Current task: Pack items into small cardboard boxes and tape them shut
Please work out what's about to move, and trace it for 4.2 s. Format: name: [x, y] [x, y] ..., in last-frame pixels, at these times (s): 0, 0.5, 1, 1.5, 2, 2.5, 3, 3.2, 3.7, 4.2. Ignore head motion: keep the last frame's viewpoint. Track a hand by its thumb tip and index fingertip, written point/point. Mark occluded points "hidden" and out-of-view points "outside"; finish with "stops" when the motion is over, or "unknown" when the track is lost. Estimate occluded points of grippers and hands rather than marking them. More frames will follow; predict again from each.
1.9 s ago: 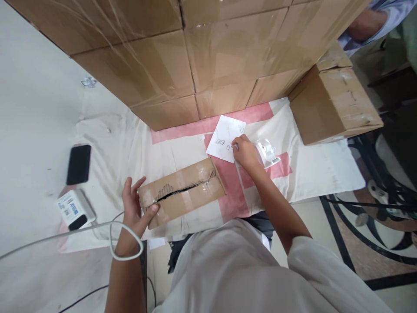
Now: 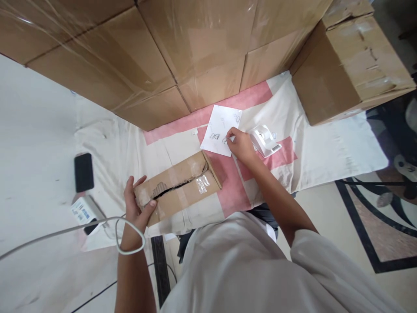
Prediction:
small cardboard box with torn seam: [179, 187] [180, 186] [191, 185] [191, 185] [191, 185] [191, 185] [191, 185] [191, 185] [184, 181] [189, 189]
small white label sticker: hidden [233, 141] [230, 145] [222, 167] [216, 165] [221, 162] [199, 173] [193, 173] hidden hidden
left hand: [156, 199]/[131, 177] [157, 199]/[133, 177] [153, 189]/[135, 168] [213, 171]/[212, 173] [210, 166]/[208, 170] [216, 164]/[216, 165] [197, 172]/[193, 169] [190, 174]/[187, 171] [167, 172]/[163, 164] [166, 177]/[165, 169]
right hand: [230, 140]/[226, 139] [227, 142]/[231, 142] [226, 148]/[230, 146] [234, 159]/[233, 163] [246, 151]/[245, 159] [231, 175]/[229, 178] [231, 135]/[231, 137] [232, 132]/[232, 132] [221, 174]/[222, 176] [211, 181]/[219, 174]

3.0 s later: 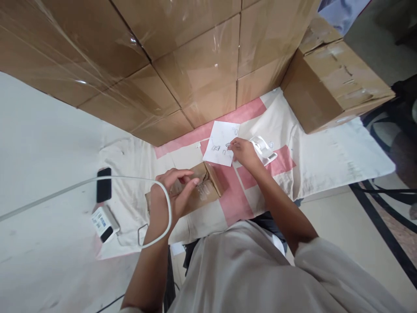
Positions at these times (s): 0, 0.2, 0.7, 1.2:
left hand: [196, 180]/[193, 177] [191, 182]/[188, 180] [172, 182]/[170, 175] [172, 186]/[171, 180]
right hand: [229, 147]/[229, 149] [230, 144]/[230, 144] [220, 183]/[222, 185] [212, 190]/[220, 183]

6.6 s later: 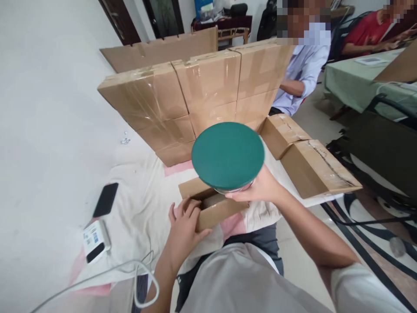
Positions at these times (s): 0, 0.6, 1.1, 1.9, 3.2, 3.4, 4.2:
small cardboard box: [212, 202] [211, 204] [214, 202] [217, 205] [221, 203] [221, 203] [218, 204]
green cylindrical container: hidden [201, 199] [206, 190] stops
left hand: [209, 222]/[202, 210] [192, 242]/[194, 229] [197, 213]/[194, 212] [193, 210]/[196, 210] [194, 212]/[199, 209] [195, 213]/[200, 210] [195, 214]/[202, 209]

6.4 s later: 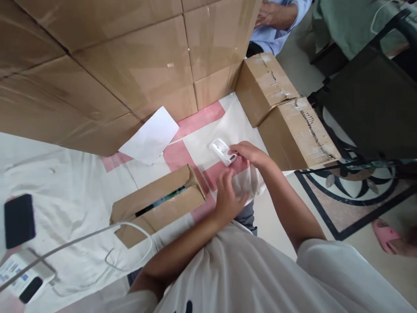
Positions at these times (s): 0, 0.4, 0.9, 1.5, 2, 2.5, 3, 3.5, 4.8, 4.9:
strip of clear tape: hidden hidden [239, 167] [239, 171] [239, 167] [239, 167] [239, 167] [238, 170] [241, 181] [240, 188]
left hand: [247, 191]/[236, 171] [237, 157]/[217, 141] [237, 158]/[218, 141] [235, 160]/[219, 142] [236, 159]/[221, 142] [238, 160]/[220, 141] [237, 160]/[221, 141] [234, 160]/[222, 142] [237, 166]/[222, 146] [235, 173]/[227, 158]
right hand: [230, 151]/[231, 156] [227, 151]/[230, 158] [239, 164]/[249, 175] [243, 171]/[254, 184] [241, 169]/[246, 181] [241, 170]/[252, 182] [243, 172]/[256, 184] [240, 170]/[250, 180] [248, 181]/[257, 199] [248, 187]/[258, 207]

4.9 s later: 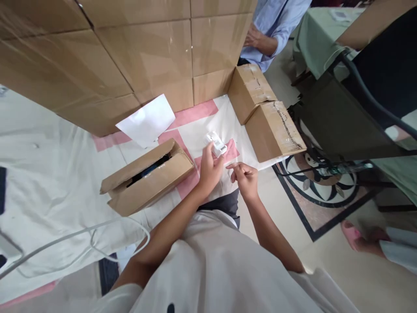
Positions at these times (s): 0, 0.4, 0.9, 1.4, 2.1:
strip of clear tape: [227, 166] [201, 178] [86, 233] [126, 191] [153, 179]
left hand: [223, 155]/[217, 142] [196, 177]/[201, 177] [77, 236]/[82, 234] [119, 196]/[122, 193] [146, 178]/[141, 169]
right hand: [234, 165]/[241, 182] [200, 185]/[216, 201] [191, 191]/[202, 198] [161, 168]/[151, 160] [160, 172]/[154, 162]

